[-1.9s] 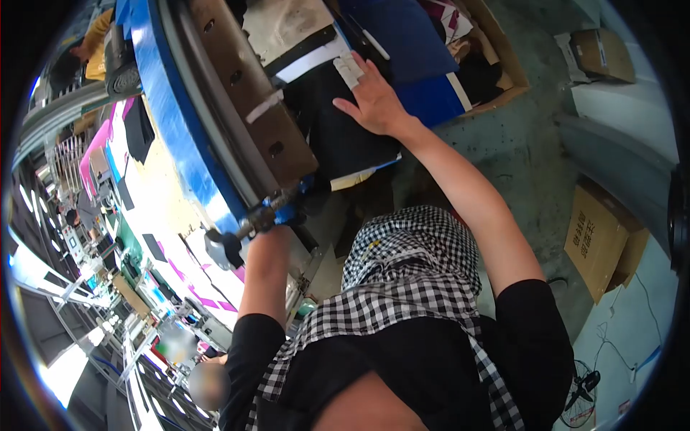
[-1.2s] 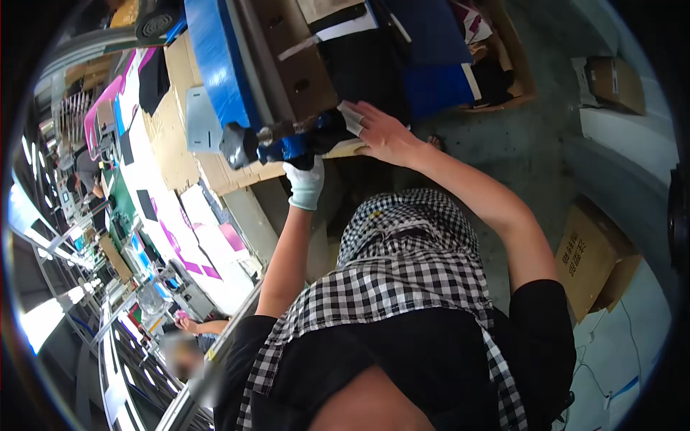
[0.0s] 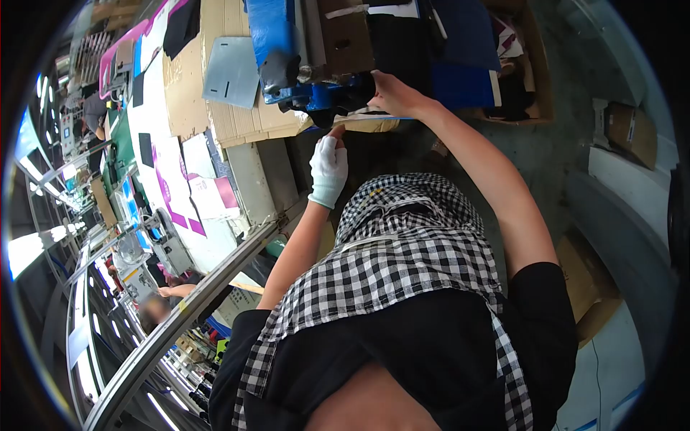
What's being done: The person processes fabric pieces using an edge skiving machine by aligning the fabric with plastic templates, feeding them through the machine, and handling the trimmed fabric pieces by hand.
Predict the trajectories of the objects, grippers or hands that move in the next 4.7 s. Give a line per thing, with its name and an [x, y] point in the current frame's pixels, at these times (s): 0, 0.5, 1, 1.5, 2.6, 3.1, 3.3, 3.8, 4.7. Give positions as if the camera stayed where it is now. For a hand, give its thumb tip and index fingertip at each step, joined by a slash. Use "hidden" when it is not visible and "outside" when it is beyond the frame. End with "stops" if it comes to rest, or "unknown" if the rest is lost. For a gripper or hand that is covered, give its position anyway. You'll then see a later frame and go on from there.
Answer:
black fabric sheet: [397, 54] [398, 55] [399, 62] [403, 66] [395, 82] [397, 81] [400, 77] [401, 64] [396, 51]
left hand: [339, 148]/[342, 132] [331, 135]/[330, 122] [331, 131]/[328, 125] [331, 128]/[330, 126] [331, 127]/[328, 124] [332, 128]/[331, 124] [332, 127]/[331, 124] [331, 129]/[337, 122] [334, 163]/[335, 143]
right hand: [373, 99]/[368, 86] [368, 102]/[367, 80] [371, 105]/[372, 94] [366, 97]/[362, 85] [349, 121]/[365, 110] [337, 111]/[352, 107] [342, 112]/[338, 101] [338, 119]/[326, 96] [369, 82]/[367, 59]

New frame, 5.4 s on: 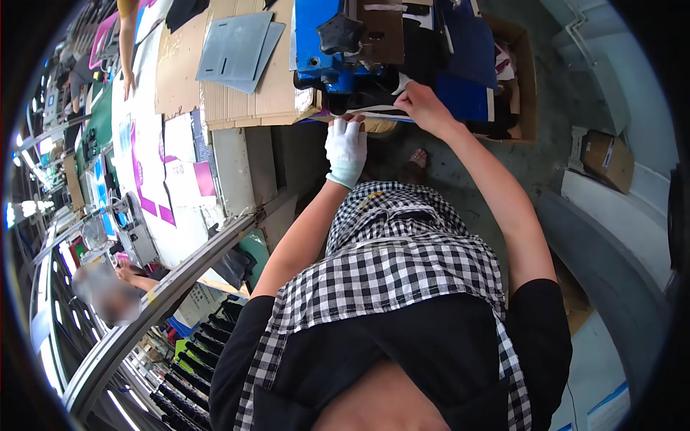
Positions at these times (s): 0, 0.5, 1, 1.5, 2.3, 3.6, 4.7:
black fabric sheet: [416, 62] [408, 70] [398, 86] [397, 90] [399, 84] [406, 70] [397, 59]
left hand: [360, 129]/[362, 116] [375, 113]/[372, 107] [372, 123]/[374, 118] [395, 112]/[391, 104] [390, 131]/[397, 124] [350, 126]/[343, 105] [359, 83]/[361, 66]
right hand: [398, 102]/[406, 97] [396, 100]/[393, 78] [397, 79]/[394, 59] [406, 91]/[407, 66] [412, 83]/[415, 57] [376, 141]/[368, 113] [397, 82]/[408, 57]

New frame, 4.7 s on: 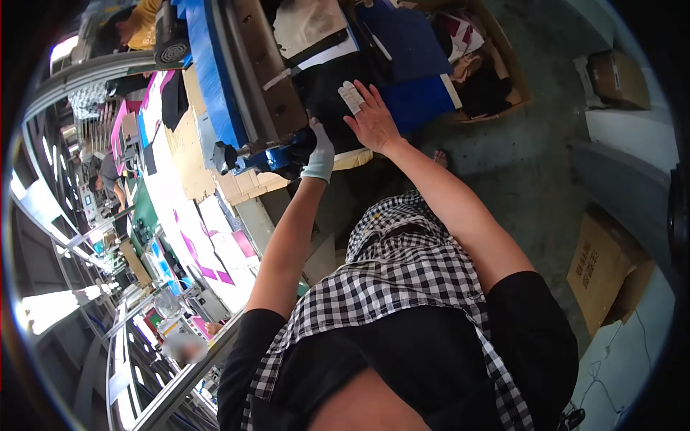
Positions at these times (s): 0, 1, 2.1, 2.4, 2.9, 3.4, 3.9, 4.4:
black fabric sheet: [329, 102] [327, 105] [408, 110] stops
gray plastic template with fabric: hidden hidden [183, 167] [183, 167] [216, 140] [194, 174] hidden outside
left hand: [321, 131]/[316, 116] [320, 155]/[323, 150] [211, 211]/[217, 207] [188, 198]/[195, 195] [179, 138]/[178, 139] [169, 182]/[173, 174] [38, 154]/[56, 107] [71, 112]/[98, 86]
right hand: [347, 118]/[344, 91] [350, 113]/[348, 88] [373, 105]/[368, 83] [398, 97]/[400, 85] [501, 155]/[521, 147] [602, 113]/[605, 102] unknown

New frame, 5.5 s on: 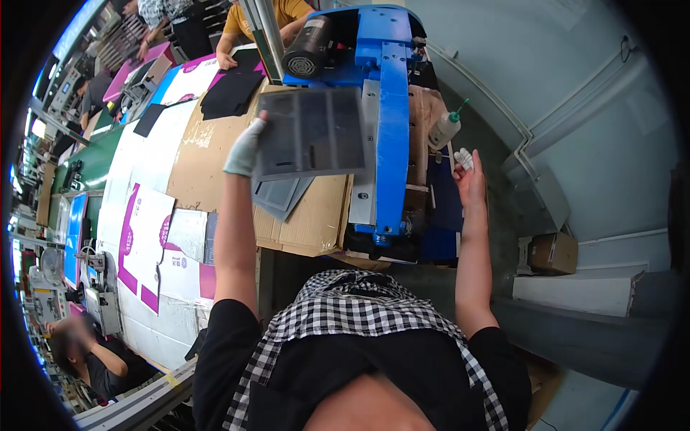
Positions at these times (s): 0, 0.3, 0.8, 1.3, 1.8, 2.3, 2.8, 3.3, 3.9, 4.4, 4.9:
gray plastic template with fabric: [310, 133] [396, 114] [466, 151] [396, 151] [306, 137] [108, 255] [125, 269] stops
gray plastic template with fabric: [278, 191] [278, 191] [278, 191] [278, 191] [278, 191] [278, 191] [266, 175] [273, 126] [493, 141] [432, 158] [351, 142]
left hand: [263, 115]/[278, 117] [343, 73]/[356, 70] [343, 90]/[359, 108] [346, 118]/[340, 138] [258, 129]/[265, 128] [122, 214]/[116, 223] [223, 169]/[223, 181] [213, 132]/[208, 115] [459, 118]/[446, 112] [353, 119]/[348, 133] [322, 121]/[330, 130]
right hand: [475, 153]/[463, 151] [494, 129]/[460, 119] [514, 156]/[495, 143] [468, 155]/[440, 154] [480, 182]/[464, 182] [488, 205]/[473, 202] [511, 239]/[499, 231] [514, 183]/[499, 174] [546, 167]/[531, 150] [478, 159]/[454, 152] [468, 164]/[460, 165]

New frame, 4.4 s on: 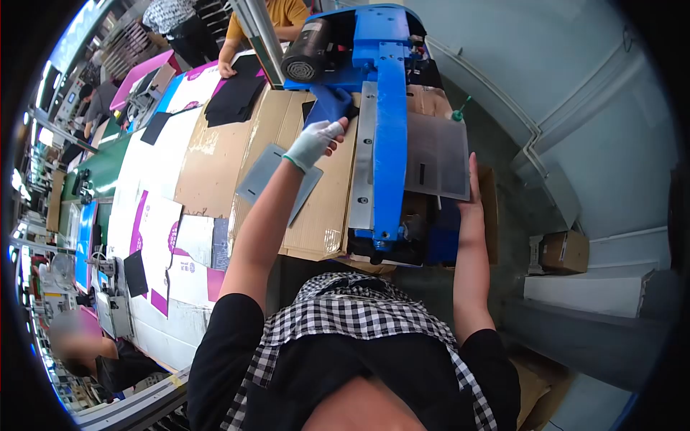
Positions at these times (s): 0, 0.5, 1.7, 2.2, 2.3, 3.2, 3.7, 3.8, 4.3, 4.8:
gray plastic template with fabric: [429, 156] [348, 144] [439, 151] [359, 141] [353, 138] [134, 266] stops
gray plastic template with fabric: [278, 183] [278, 183] [278, 183] [278, 183] [278, 183] [278, 183] [283, 191] [278, 194] [300, 127] [487, 148]
left hand: [343, 121]/[340, 135] [314, 125]/[324, 134] [344, 105]/[355, 115] [330, 127]/[338, 137] [322, 129]/[332, 138] [196, 191]/[198, 190] [260, 175]/[241, 168] [250, 179]/[234, 170] [234, 116]/[245, 103] [438, 97]/[422, 76]
right hand: [474, 154]/[450, 149] [466, 160]/[458, 162] [486, 155]/[470, 146] [489, 179]/[461, 171] [488, 192]/[465, 185] [499, 223]/[483, 218] [517, 254]/[506, 244] [517, 247]/[505, 237] [490, 167]/[469, 160] [544, 170]/[525, 153]

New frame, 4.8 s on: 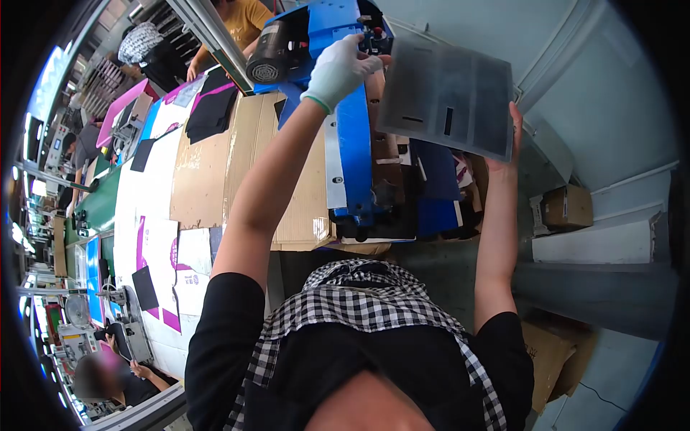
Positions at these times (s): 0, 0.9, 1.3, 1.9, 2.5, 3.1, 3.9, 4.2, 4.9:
gray plastic template with fabric: [446, 97] [337, 137] [283, 130] [447, 89] [401, 126] [320, 123] [129, 215] stops
left hand: [378, 57]/[361, 42] [299, 122]/[309, 128] [217, 131]/[229, 128] [375, 43]/[381, 56] [290, 109]/[301, 117] [248, 133]/[261, 133] [139, 203]/[141, 207] [200, 207]/[205, 208] [244, 189]/[251, 185]
right hand: [515, 106]/[489, 93] [439, 119]/[423, 124] [442, 115]/[428, 114] [515, 90]/[484, 75] [442, 107]/[411, 109] [493, 136]/[470, 127] [414, 131]/[400, 112] [365, 155]/[375, 135] [343, 151]/[360, 141]

